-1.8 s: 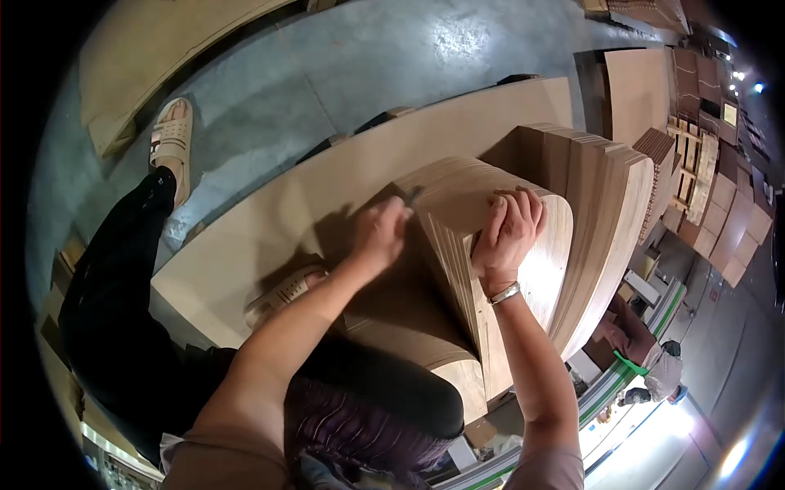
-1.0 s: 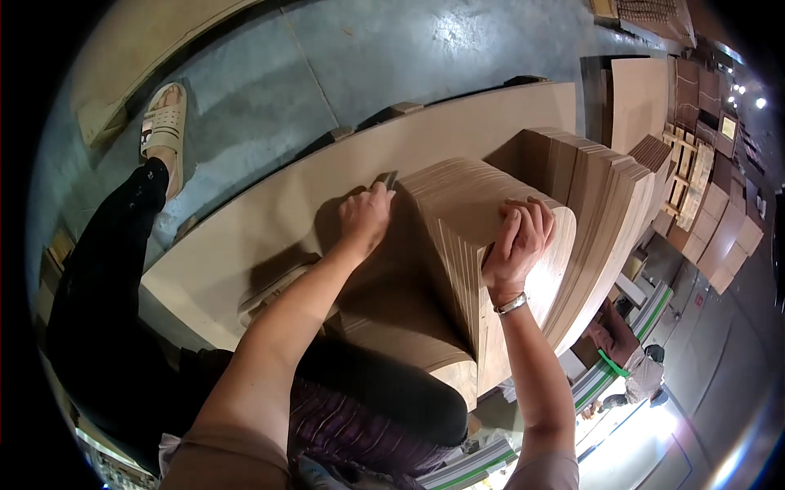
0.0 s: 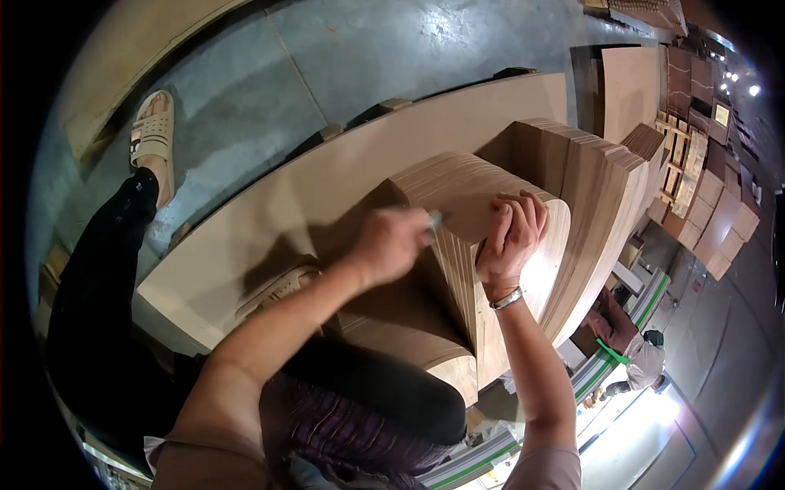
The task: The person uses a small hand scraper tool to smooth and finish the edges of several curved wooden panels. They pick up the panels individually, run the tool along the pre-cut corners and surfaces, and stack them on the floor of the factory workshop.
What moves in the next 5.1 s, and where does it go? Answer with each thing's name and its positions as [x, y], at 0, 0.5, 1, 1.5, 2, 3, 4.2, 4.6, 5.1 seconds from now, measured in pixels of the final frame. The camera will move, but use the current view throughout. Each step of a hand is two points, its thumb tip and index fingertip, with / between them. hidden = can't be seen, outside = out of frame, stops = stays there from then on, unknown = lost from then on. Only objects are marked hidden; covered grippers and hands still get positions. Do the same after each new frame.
small flat metal scraper blade: [432, 222] [432, 214] [416, 202] [397, 191] [381, 180] [457, 253] [425, 211] [426, 211] [418, 209]
left hand: [426, 228]/[416, 227] [418, 225]/[403, 229] [409, 216]/[397, 221] [394, 204]/[381, 210] [379, 186]/[372, 192] [447, 256]/[427, 262] [429, 225]/[429, 221] [429, 226]/[432, 219] [424, 220]/[413, 224]
right hand: [505, 209]/[497, 204] [505, 204]/[497, 201] [505, 207]/[498, 204] [500, 204]/[493, 200] [500, 208]/[494, 204] [504, 205]/[499, 199] [495, 176]/[510, 189] [495, 176]/[510, 192] [509, 164]/[514, 173]

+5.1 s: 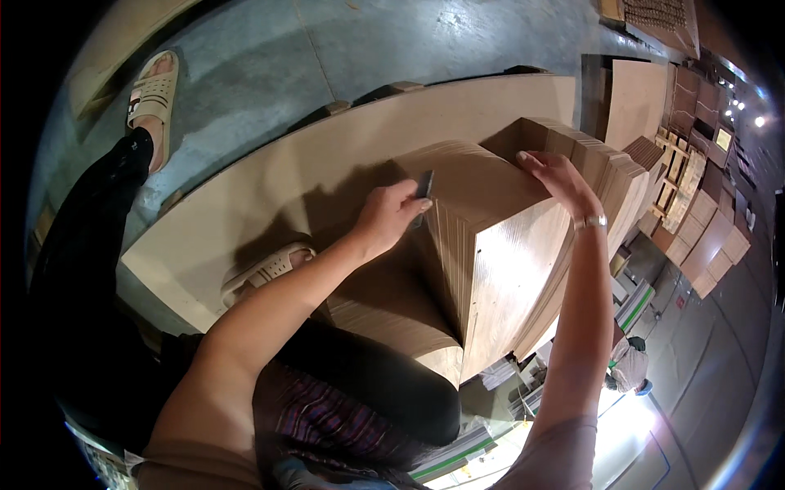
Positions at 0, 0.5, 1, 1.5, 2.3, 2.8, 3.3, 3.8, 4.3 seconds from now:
small flat metal scraper blade: [423, 194] [459, 214] [459, 229] [454, 217] [443, 218] [445, 218] [454, 225] [452, 223] [461, 221]
left hand: [428, 205]/[417, 207] [444, 213]/[429, 219] [437, 223]/[420, 231] [440, 215]/[422, 220] [443, 228]/[440, 220] [447, 228]/[444, 218] [454, 235]/[450, 222] [459, 234]/[460, 220] [445, 219]/[431, 223]
right hand: [520, 158]/[521, 168] [533, 179]/[525, 183] [528, 181]/[524, 185] [533, 181]/[525, 184] [546, 173]/[538, 186] [548, 177]/[541, 175] [559, 171]/[551, 182] [564, 172]/[548, 181] [565, 173]/[549, 181]

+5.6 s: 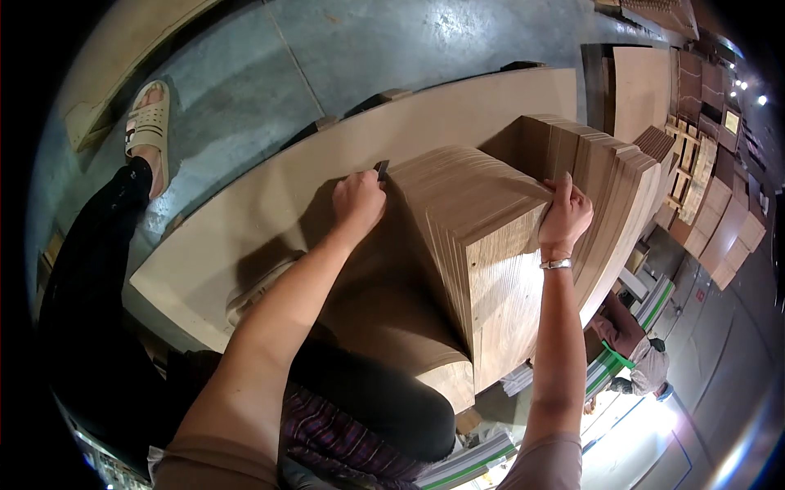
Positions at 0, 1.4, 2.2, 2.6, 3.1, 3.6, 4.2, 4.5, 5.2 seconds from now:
small flat metal scraper blade: [381, 171] hidden hidden [490, 320] [342, 154] [295, 152] [289, 158] [317, 155] [378, 175]
left hand: [377, 183]/[371, 186] [454, 276]/[435, 281] [425, 230]/[412, 236] [473, 320]/[463, 321] [353, 179]/[338, 199] [306, 164]/[292, 190] [299, 168]/[287, 187] [321, 169]/[315, 181] [386, 188]/[382, 191]
right hand: [565, 173]/[550, 180] [569, 178]/[554, 185] [564, 176]/[549, 183] [565, 177]/[552, 183] [436, 214]/[441, 221] [412, 189]/[416, 195] [387, 171]/[394, 174] [397, 139]/[409, 147] [514, 187]/[508, 192]

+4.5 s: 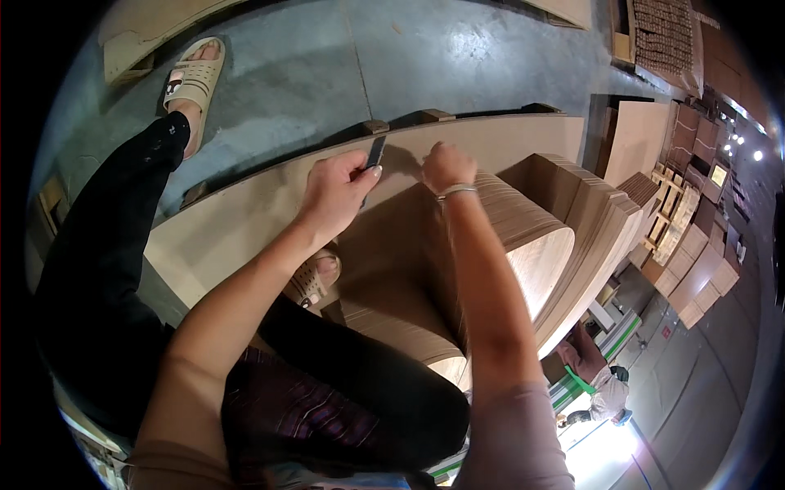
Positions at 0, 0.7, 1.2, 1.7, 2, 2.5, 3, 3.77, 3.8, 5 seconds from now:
small flat metal scraper blade: [374, 157] [401, 182] [467, 247] [476, 267] [278, 253] [334, 56] outside hidden hidden [707, 45]
left hand: [377, 170]/[367, 179] [410, 196]/[405, 197] [462, 249]/[452, 251] [491, 297]/[474, 294] [311, 344]/[280, 346] [361, 120]/[294, 107] outside unknown
right hand: [429, 154]/[437, 163] [527, 212]/[521, 215] [530, 213]/[524, 220] [517, 197]/[511, 210] [505, 201]/[512, 202] [468, 277]/[505, 253] [454, 283]/[482, 252] [435, 386]/[423, 375] [432, 397]/[419, 384] [635, 272]/[623, 267]

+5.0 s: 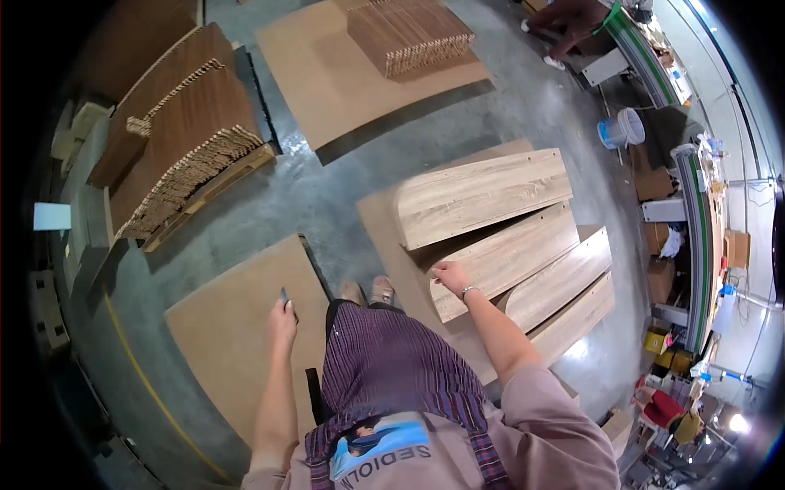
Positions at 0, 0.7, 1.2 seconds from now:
small flat metal scraper blade: [285, 296] [426, 230] [426, 230]
left hand: [294, 301]/[294, 306] [402, 204]/[399, 197] [419, 198]/[407, 188]
right hand: [434, 272]/[434, 274] [426, 242]/[424, 242] [431, 242]/[432, 243]

